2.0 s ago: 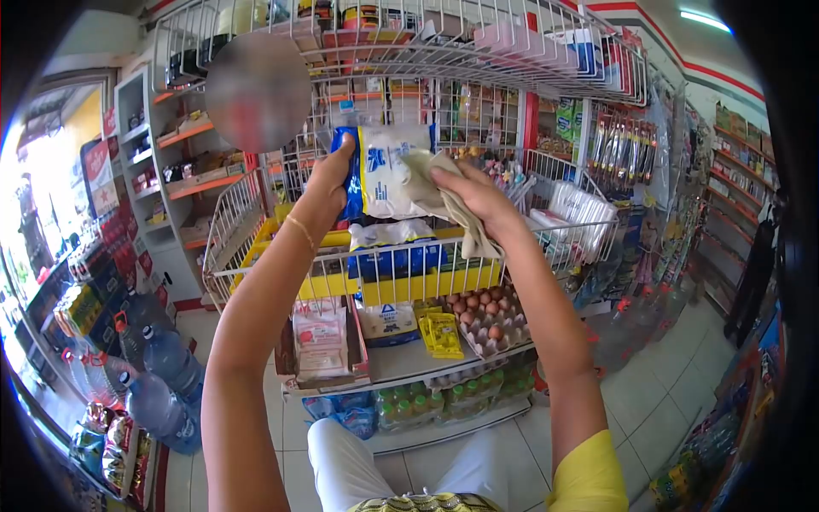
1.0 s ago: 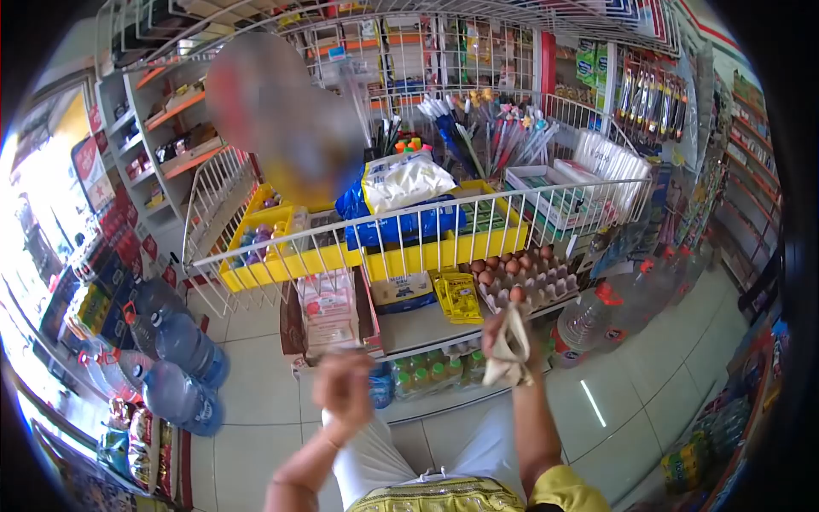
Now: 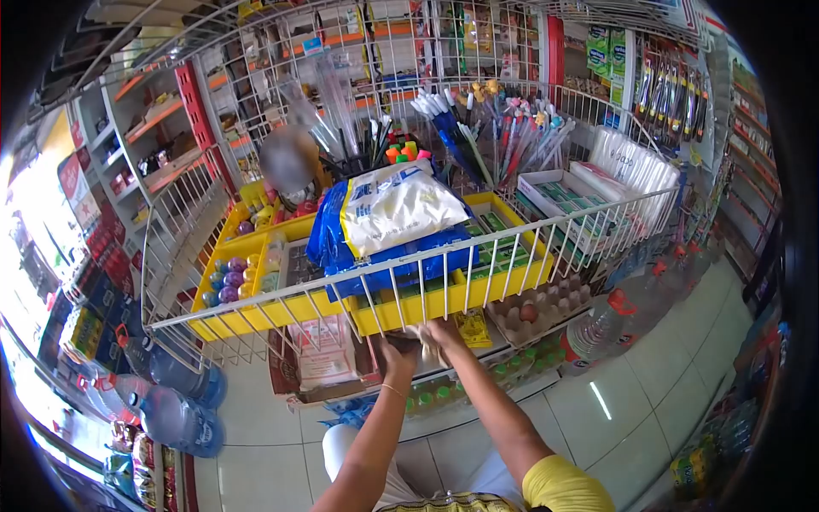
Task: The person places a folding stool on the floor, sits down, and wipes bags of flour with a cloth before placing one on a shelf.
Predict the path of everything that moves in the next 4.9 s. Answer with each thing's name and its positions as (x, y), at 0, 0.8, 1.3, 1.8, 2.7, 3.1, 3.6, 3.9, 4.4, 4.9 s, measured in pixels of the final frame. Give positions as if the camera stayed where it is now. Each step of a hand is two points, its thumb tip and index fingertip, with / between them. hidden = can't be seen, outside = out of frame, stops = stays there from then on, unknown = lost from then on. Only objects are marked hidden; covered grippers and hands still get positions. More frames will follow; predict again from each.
beige cloth: (426, 340) (445, 460) (405, 421) (404, 419) (408, 447) (407, 411) (429, 487) (422, 475) (502, 484) (510, 411)
white and blue flour bag: (401, 335) (407, 425) (395, 460) (399, 459) (388, 463) (388, 463) (385, 457) (399, 446) (455, 442) (421, 463)
left hand: (378, 331)/(397, 322) (408, 415)/(430, 412) (388, 445)/(406, 437) (400, 446)/(412, 436) (375, 446)/(398, 430) (367, 445)/(396, 427) (373, 432)/(414, 412) (386, 438)/(410, 423) (347, 441)/(399, 417) (406, 489)/(407, 461)
right hand: (416, 317)/(418, 314) (443, 473)/(442, 450) (411, 438)/(405, 419) (403, 431)/(409, 414) (410, 460)/(402, 442) (409, 426)/(413, 408) (446, 503)/(440, 479) (427, 501)/(426, 464) (499, 457)/(482, 428) (500, 422)/(512, 400)

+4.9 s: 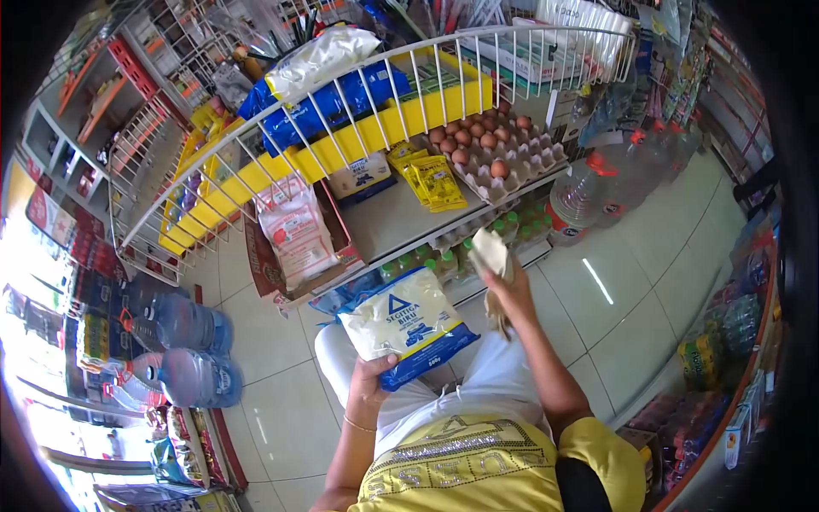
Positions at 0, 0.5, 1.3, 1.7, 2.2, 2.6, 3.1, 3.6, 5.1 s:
beige cloth: (491, 260) (416, 313) (408, 336) (395, 300) (420, 275) (377, 342) (398, 299) (426, 260) (455, 281)
white and blue flour bag: (407, 328) (400, 330) (424, 348) (420, 345) (395, 314) (382, 307) (345, 306) (362, 309) (406, 249)
left hand: (396, 359)/(394, 330) (407, 367)/(400, 331) (417, 383)/(412, 336) (412, 379)/(410, 341) (367, 326)/(381, 311) (347, 340)/(364, 317) (333, 350)/(345, 312) (337, 359)/(353, 324) (359, 265)/(372, 245)
right hand: (482, 271)/(492, 249) (422, 340)/(413, 308) (418, 359)/(402, 342) (407, 320)/(397, 302) (413, 294)/(423, 270) (389, 363)/(379, 334) (402, 314)/(405, 291) (424, 260)/(428, 245) (446, 269)/(432, 262)

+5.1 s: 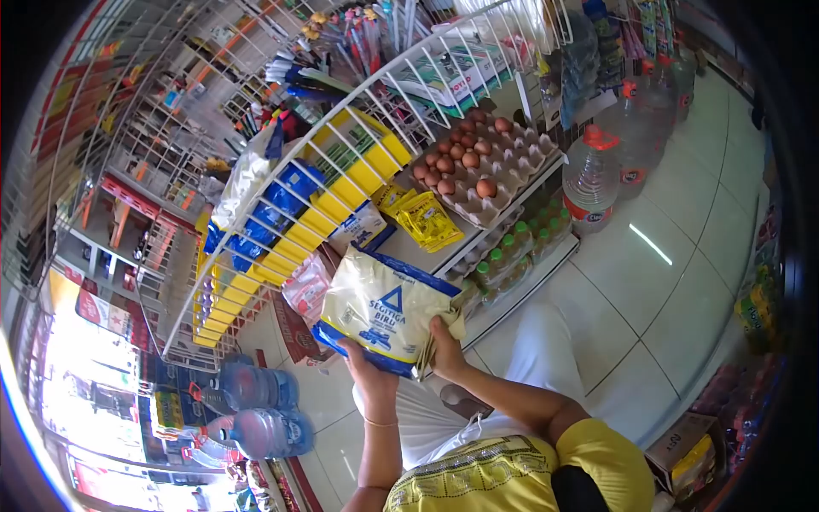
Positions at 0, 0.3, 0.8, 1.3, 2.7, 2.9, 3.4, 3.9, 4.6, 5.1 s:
beige cloth: (448, 326) (463, 316) (417, 298) (479, 281) (482, 362) (477, 366) (469, 361) (471, 347) (398, 405) (425, 400)
white and blue flour bag: (388, 311) (378, 311) (401, 318) (403, 337) (427, 401) (418, 404) (401, 408) (412, 394) (384, 414) (396, 410)
left hand: (338, 341)/(355, 315) (362, 318)/(351, 310) (393, 323)/(381, 309) (383, 354)/(368, 336) (390, 424)/(391, 403) (379, 421)/(386, 401) (345, 417)/(337, 408) (350, 398)/(350, 397) (403, 406)/(394, 409) (384, 412)/(376, 415)
right hand: (434, 318)/(423, 312) (474, 305)/(459, 309) (426, 307)/(428, 287) (489, 271)/(489, 262) (476, 368)/(460, 363) (467, 373)/(459, 368) (457, 374)/(453, 367) (464, 355)/(452, 350) (410, 406)/(396, 373) (435, 406)/(420, 382)

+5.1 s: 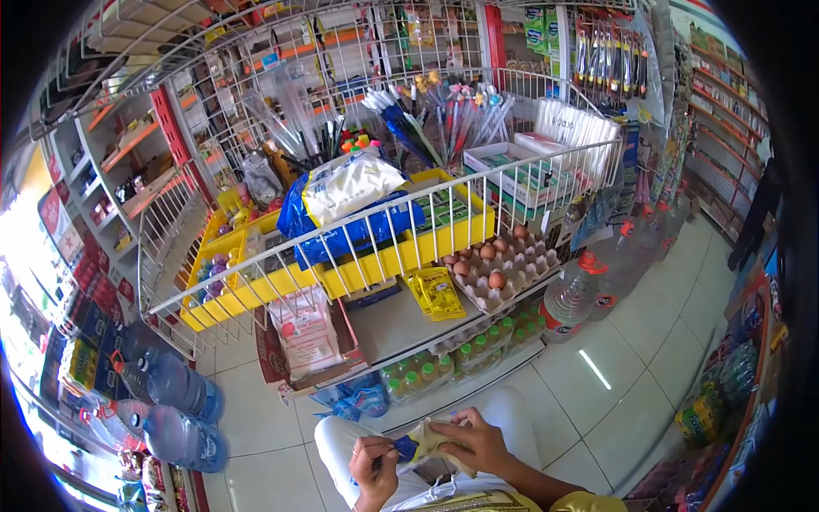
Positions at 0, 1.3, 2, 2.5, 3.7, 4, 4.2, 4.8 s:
beige cloth: (435, 444) (482, 426) (474, 442) (460, 394) (448, 370) (428, 397) (423, 405) (404, 408)
white and blue flour bag: (409, 449) (427, 435) (445, 412) (411, 412) (391, 409) (375, 394) (366, 394) (354, 387)
left hand: (394, 450)/(389, 451) (386, 443)/(384, 444) (401, 448)/(402, 415) (403, 448)/(388, 411) (385, 423)/(381, 409) (379, 415)/(374, 400) (367, 414)/(363, 401) (349, 415)/(350, 398)
right hand: (442, 451)/(436, 426) (492, 403)/(478, 409) (486, 390)/(450, 397) (448, 384)/(451, 362) (452, 362)/(453, 349) (423, 393)/(435, 372) (417, 402)/(425, 384) (403, 414)/(404, 395)

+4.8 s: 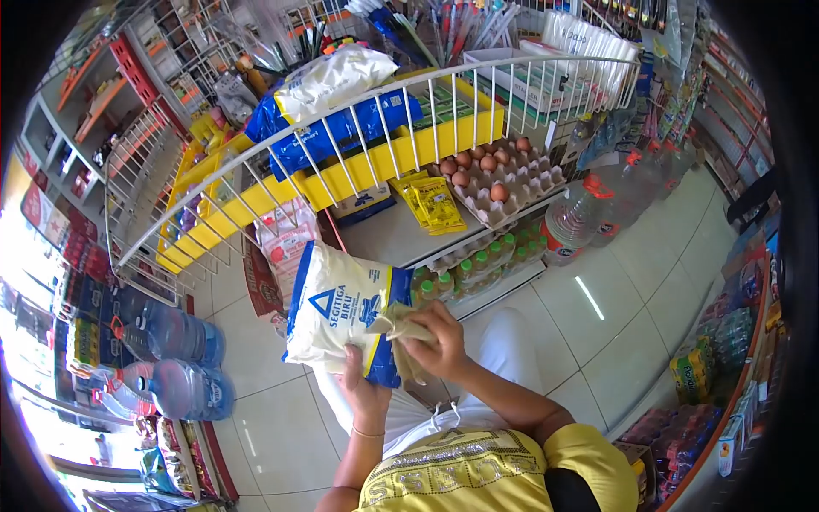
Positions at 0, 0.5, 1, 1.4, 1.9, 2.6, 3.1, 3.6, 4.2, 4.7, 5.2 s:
beige cloth: (404, 335) (421, 356) (403, 325) hidden hidden (377, 366) (385, 307) (430, 299) (369, 383) (438, 331) (429, 336)
white and blue flour bag: (348, 314) (383, 341) (422, 366) (431, 349) (462, 294) (372, 298) (376, 347) (371, 339) (369, 326) stops
left hand: (344, 346)/(345, 326) (384, 371)/(379, 343) (404, 380)/(404, 349) (415, 355)/(415, 325) (474, 344)/(444, 282) (379, 347)/(369, 328) (369, 385)/(374, 343) (352, 362)/(365, 343) (343, 357)/(360, 346) (344, 362)/(357, 333) (346, 352)/(362, 325)
right hand: (404, 342)/(405, 320) (437, 370)/(424, 357) (394, 326)/(397, 301) (458, 329)/(441, 321) (478, 295)/(468, 282) (404, 374)/(391, 353) (397, 323)/(382, 294) (431, 304)/(435, 287) (388, 395)/(374, 370) (455, 340)/(438, 323) (448, 349)/(432, 329)

